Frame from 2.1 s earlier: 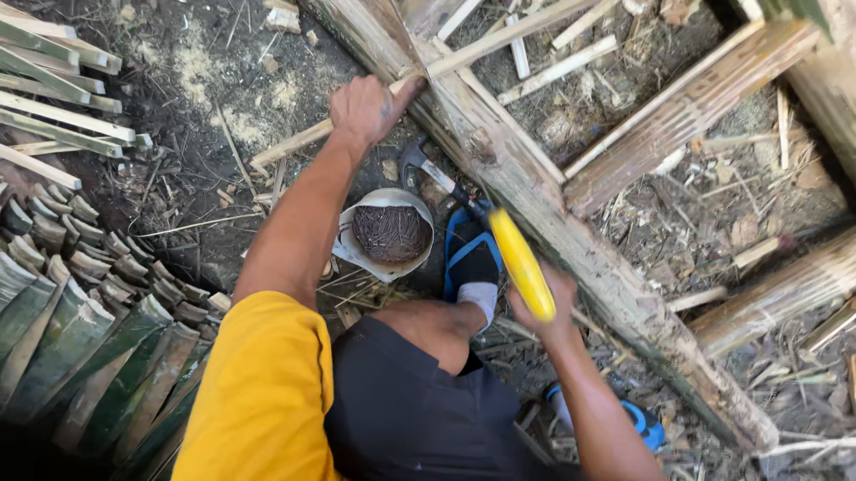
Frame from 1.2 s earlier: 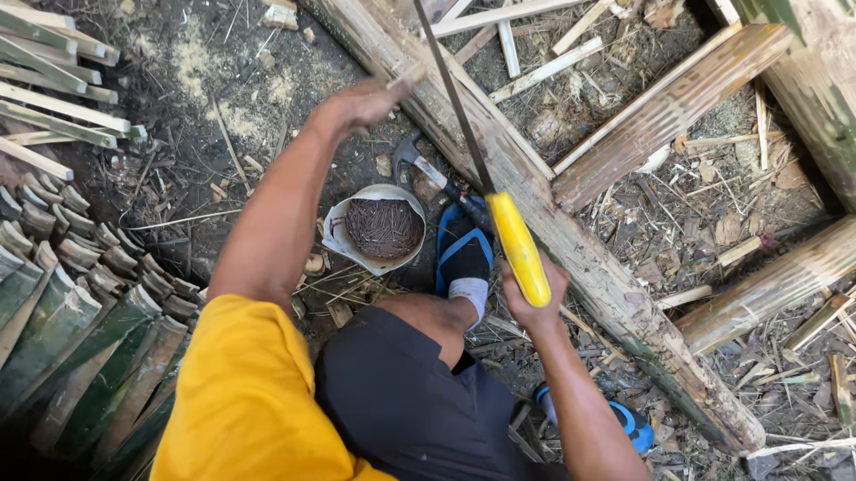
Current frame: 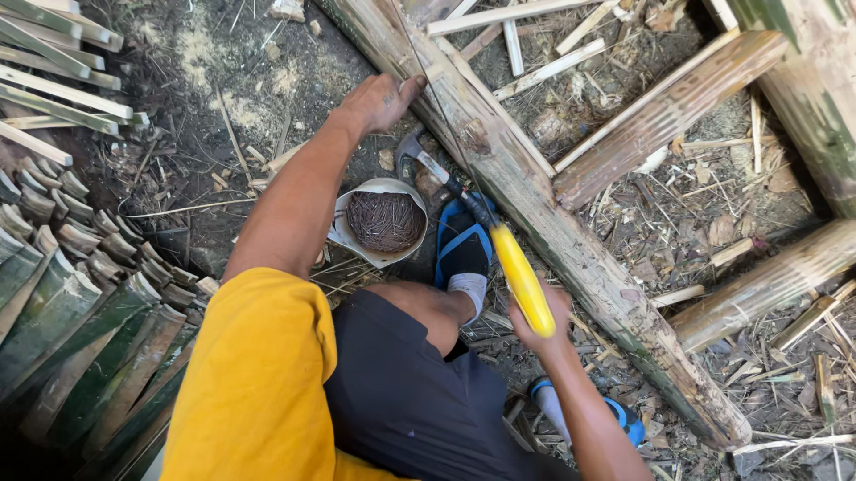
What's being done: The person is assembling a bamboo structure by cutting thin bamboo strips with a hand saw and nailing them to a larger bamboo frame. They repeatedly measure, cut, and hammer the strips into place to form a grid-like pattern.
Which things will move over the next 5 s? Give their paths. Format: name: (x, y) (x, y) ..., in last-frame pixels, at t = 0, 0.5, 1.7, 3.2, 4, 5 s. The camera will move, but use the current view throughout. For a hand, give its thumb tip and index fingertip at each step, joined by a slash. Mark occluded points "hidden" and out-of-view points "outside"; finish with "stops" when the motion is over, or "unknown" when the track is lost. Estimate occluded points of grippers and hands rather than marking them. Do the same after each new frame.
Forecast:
hand saw with yellow handle: (487, 211) (480, 189) (490, 200) (495, 227) (496, 185) (473, 202)
short thin bamboo strip: (354, 118) (349, 118) (425, 78) (438, 73) (361, 82) (350, 123)
left hand: (421, 75)/(392, 117) (421, 76)/(394, 101) (412, 88)/(402, 117) (422, 77)/(397, 103) (382, 80)/(379, 75) (417, 76)/(392, 121)
right hand: (512, 299)/(514, 288) (502, 276)/(506, 265) (517, 282)/(523, 280) (525, 312)/(526, 305) (516, 281)/(518, 278) (497, 285)/(500, 279)

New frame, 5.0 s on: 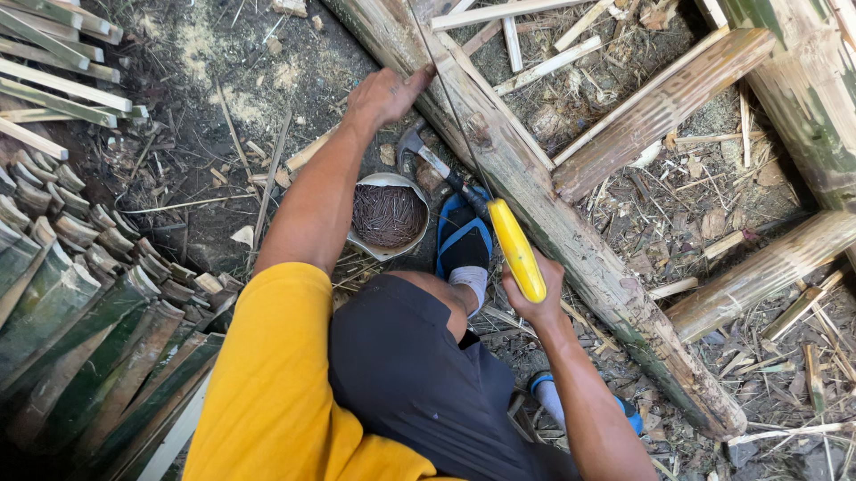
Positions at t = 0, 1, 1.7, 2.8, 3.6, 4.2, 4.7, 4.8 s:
hand saw with yellow handle: (486, 187) (464, 110) (515, 89) (672, 120) (702, 177) (692, 142) stops
claw hammer: (443, 170) (443, 170) (443, 170) (531, 290) (661, 344) (616, 329) (603, 323) (601, 320)
short thin bamboo strip: (361, 115) (348, 130) (351, 122) (501, 99) (557, 220) stops
left hand: (427, 67)/(402, 113) (434, 73)/(406, 103) (434, 74)/(400, 101) (619, 195)/(653, 189) (663, 219)/(686, 193) (400, 225)/(391, 227) (392, 209)/(387, 205) (408, 198)/(404, 191)
right hand: (507, 271)/(510, 265) (486, 211)/(491, 205) (517, 179)/(527, 169) (550, 336)/(563, 321) (643, 358)/(668, 352) (602, 334)/(600, 329) (590, 325)/(586, 326) (587, 323)/(584, 323)

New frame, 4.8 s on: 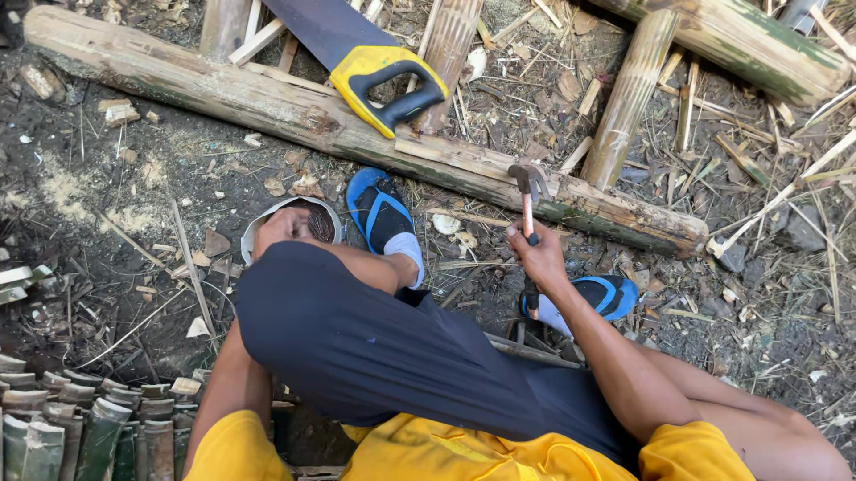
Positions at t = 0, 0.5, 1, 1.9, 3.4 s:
claw hammer: (528, 219) (521, 208) (495, 194) (468, 173) (618, 252)
short thin bamboo strip: (465, 159) (486, 163) (509, 167) (509, 165) (507, 183)
left hand: (302, 232)/(296, 230) (434, 145)/(435, 137) (432, 147)/(432, 140) (422, 152)/(421, 144) (392, 277)/(394, 277)
right hand: (509, 231)/(509, 233) (512, 214)/(508, 211) (498, 213)/(500, 189) (469, 196)/(469, 190) (603, 258)/(602, 254)

